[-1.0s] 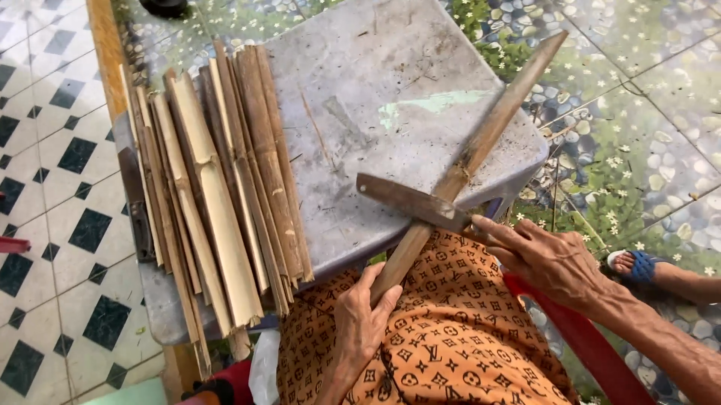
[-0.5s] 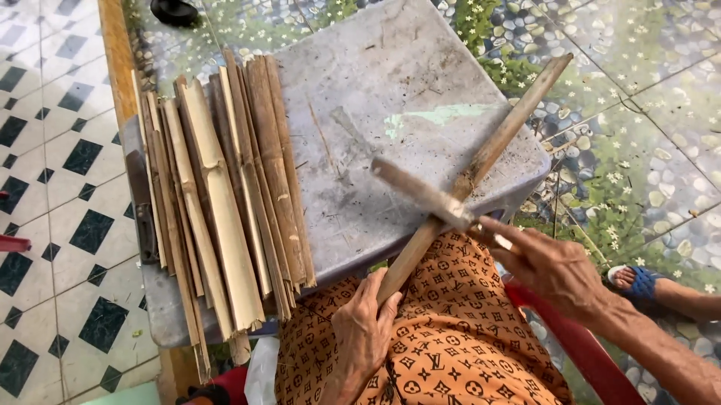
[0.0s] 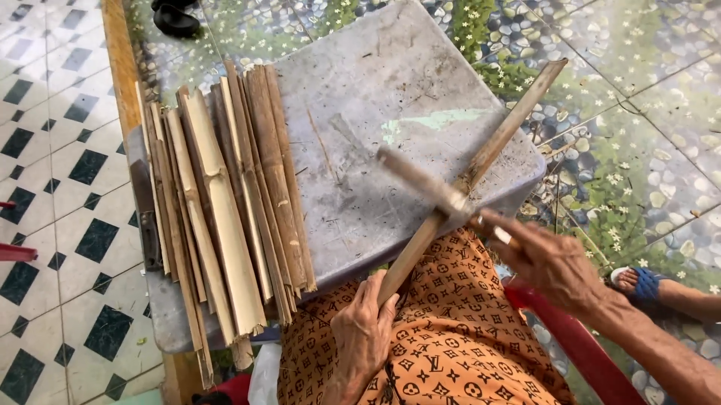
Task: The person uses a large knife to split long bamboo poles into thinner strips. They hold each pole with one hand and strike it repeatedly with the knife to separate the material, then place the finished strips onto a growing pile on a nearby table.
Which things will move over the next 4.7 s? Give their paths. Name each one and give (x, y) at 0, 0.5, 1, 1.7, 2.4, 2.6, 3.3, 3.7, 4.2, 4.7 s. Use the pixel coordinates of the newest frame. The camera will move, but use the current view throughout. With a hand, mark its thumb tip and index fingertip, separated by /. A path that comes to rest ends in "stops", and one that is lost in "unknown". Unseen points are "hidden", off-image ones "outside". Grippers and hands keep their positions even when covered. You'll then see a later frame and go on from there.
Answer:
large knife with wooden handle: (455, 204) (452, 200) (482, 179) (534, 160) (493, 186) (501, 173) (569, 140) (457, 128) (460, 139) (460, 139)
long brown split bamboo strip: (464, 186) (466, 184) (463, 187) (460, 184) (459, 185) (458, 185) (433, 179) (392, 161) (435, 158) (402, 169)
left hand: (392, 293)/(380, 267) (386, 287)/(376, 263) (382, 285)/(378, 266) (383, 292)/(373, 267) (384, 291)/(372, 266) (383, 291)/(373, 266) (383, 296)/(372, 266) (362, 310)/(343, 278) (366, 316)/(340, 293) (361, 321)/(327, 292)
right hand: (505, 242)/(494, 208) (507, 245)/(493, 211) (527, 222)/(520, 192) (545, 187)/(532, 212) (518, 208)/(510, 233) (519, 207)/(509, 232) (576, 181)/(565, 168) (486, 166)/(488, 137) (430, 182)/(428, 178) (403, 202)/(381, 162)

